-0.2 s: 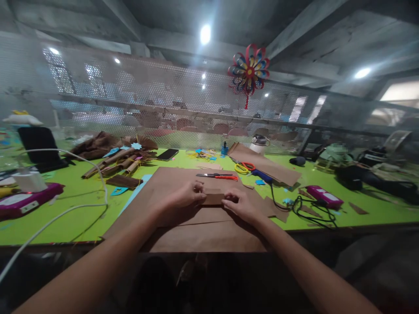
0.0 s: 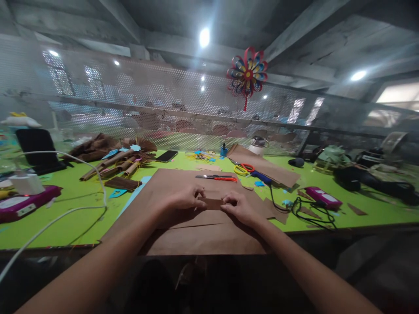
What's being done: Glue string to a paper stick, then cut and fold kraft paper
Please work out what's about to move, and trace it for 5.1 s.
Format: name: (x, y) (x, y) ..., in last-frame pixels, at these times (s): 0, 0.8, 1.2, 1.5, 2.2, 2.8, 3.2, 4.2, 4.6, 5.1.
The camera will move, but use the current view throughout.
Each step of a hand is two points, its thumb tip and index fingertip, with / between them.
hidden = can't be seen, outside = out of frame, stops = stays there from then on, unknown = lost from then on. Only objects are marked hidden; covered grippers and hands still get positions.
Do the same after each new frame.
red utility knife: (219, 178) (219, 178) (219, 178) (213, 177) (261, 213) (267, 232) (269, 235) (268, 240) (269, 241) (272, 240)
small folded kraft paper piece: (213, 201) (214, 204) (212, 205) (210, 205) (219, 208) (234, 216) (238, 219) (238, 221) (239, 221) (239, 224)
right hand: (223, 207)/(224, 208) (222, 206)/(224, 210) (222, 198)/(223, 203) (220, 178)/(218, 177) (273, 219)/(265, 213) (276, 241)/(263, 228) (278, 243)/(263, 229) (283, 251)/(266, 235) stops

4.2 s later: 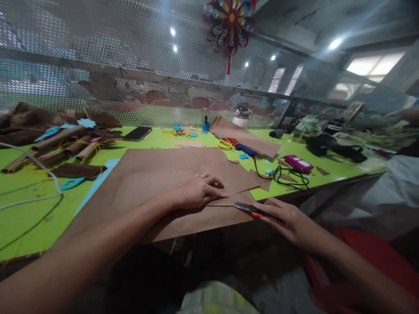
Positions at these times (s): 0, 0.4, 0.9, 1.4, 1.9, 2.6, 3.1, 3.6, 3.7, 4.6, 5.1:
red utility knife: (253, 210) (254, 211) (257, 210) (257, 211) (261, 218) (257, 217) (252, 214) (247, 215) (247, 216) (242, 221) (238, 239)
small folded kraft paper piece: (224, 197) (225, 197) (225, 200) (227, 203) stops
right hand: (266, 218)/(251, 206) (266, 219)/(251, 207) (267, 217)/(252, 206) (268, 220)/(253, 208) (274, 227)/(258, 213) (274, 228)/(257, 215) (264, 224)/(248, 212) (259, 225)/(244, 214) (260, 227)/(245, 215) (256, 231)/(241, 218) (261, 246)/(242, 231)

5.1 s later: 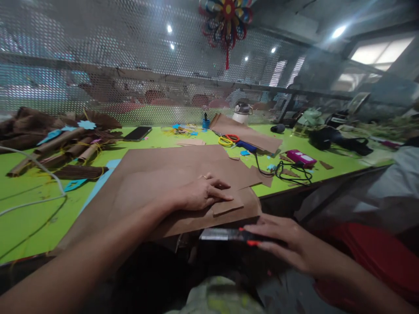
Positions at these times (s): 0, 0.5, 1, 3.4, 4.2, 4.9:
red utility knife: (239, 235) (232, 149) (200, 148) stops
small folded kraft paper piece: (227, 201) (225, 200) (225, 201) (215, 192) stops
left hand: (220, 198)/(232, 200) (221, 200)/(232, 199) (223, 200)/(222, 189) (216, 178)/(211, 181) stops
right hand: (262, 241)/(243, 227) (235, 156)/(234, 151) (225, 175)/(224, 177) (239, 145)/(240, 144) (279, 172)/(273, 174) (298, 156)/(300, 155)

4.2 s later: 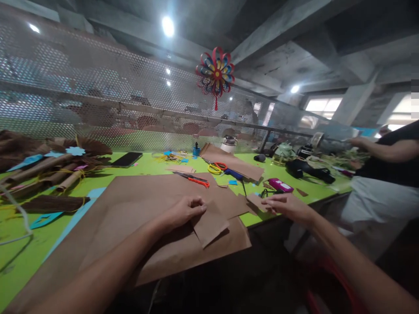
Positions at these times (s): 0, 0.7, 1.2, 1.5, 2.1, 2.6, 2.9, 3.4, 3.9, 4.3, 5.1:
red utility knife: (194, 179) (194, 179) (194, 179) (194, 179) (194, 179) (194, 179) (194, 179) (194, 179) (194, 179) (194, 172) (251, 217)
small folded kraft paper piece: (209, 222) (209, 222) (210, 222) (210, 221) (211, 219) (194, 190) (184, 183) (192, 195) (201, 208) (200, 205) (200, 203)
left hand: (210, 209)/(206, 213) (209, 208)/(205, 211) (210, 207)/(205, 211) (210, 207)/(207, 211) (208, 206)/(203, 208) (189, 185)/(185, 189) (178, 181)/(173, 186) unknown
right hand: (266, 202)/(261, 203) (281, 185)/(282, 185) (286, 198)/(290, 204) (277, 190)/(278, 189) (291, 193)/(290, 195) (222, 187)/(223, 191) (192, 185)/(198, 194) (214, 176)/(215, 186) (202, 180)/(205, 184) (195, 176)/(198, 179) (270, 233)/(256, 220)

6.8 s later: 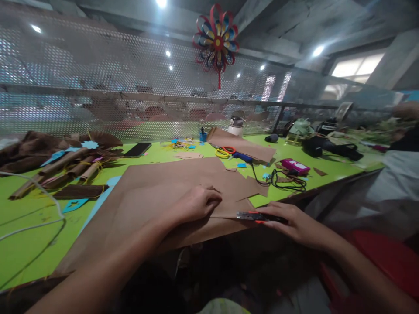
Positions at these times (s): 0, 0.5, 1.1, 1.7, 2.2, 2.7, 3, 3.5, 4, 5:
red utility knife: (258, 217) (261, 218) (259, 219) (262, 226) (258, 230) (248, 230) (239, 234) (249, 169) (209, 165) (207, 167)
small folded kraft paper piece: (223, 207) (225, 214) (227, 215) (228, 215) (226, 214) (226, 214) stops
left hand: (219, 203)/(227, 203) (214, 209)/(217, 211) (222, 209)/(232, 210) (222, 209)/(232, 210) (223, 210)/(232, 210) (223, 210)/(233, 210) (224, 211)/(233, 211) (218, 205)/(220, 195) (216, 208)/(216, 198) (217, 205)/(212, 205)
right hand: (268, 225)/(254, 215) (269, 224)/(256, 214) (264, 225)/(251, 214) (267, 234)/(255, 220) (271, 241)/(258, 226) (258, 241)/(245, 226) (248, 246)/(235, 232) (255, 181)/(251, 171) (213, 162)/(214, 163) (225, 199)/(227, 197)

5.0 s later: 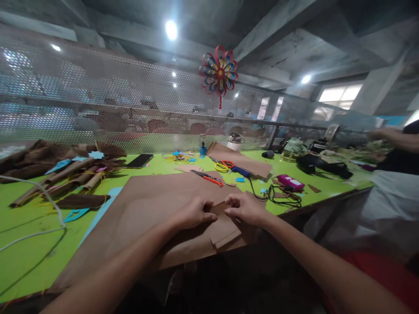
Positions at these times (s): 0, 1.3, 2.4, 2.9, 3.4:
small folded kraft paper piece: (223, 226) (217, 207) (235, 210) (242, 204) (270, 183)
left hand: (218, 218)/(213, 218) (216, 200)/(216, 204) (197, 232)/(197, 215) (194, 226)/(193, 214) (186, 215)/(187, 219)
right hand: (225, 212)/(227, 210) (223, 198)/(223, 201) (243, 207)/(244, 201) (250, 202)/(251, 198) (276, 186)/(278, 185)

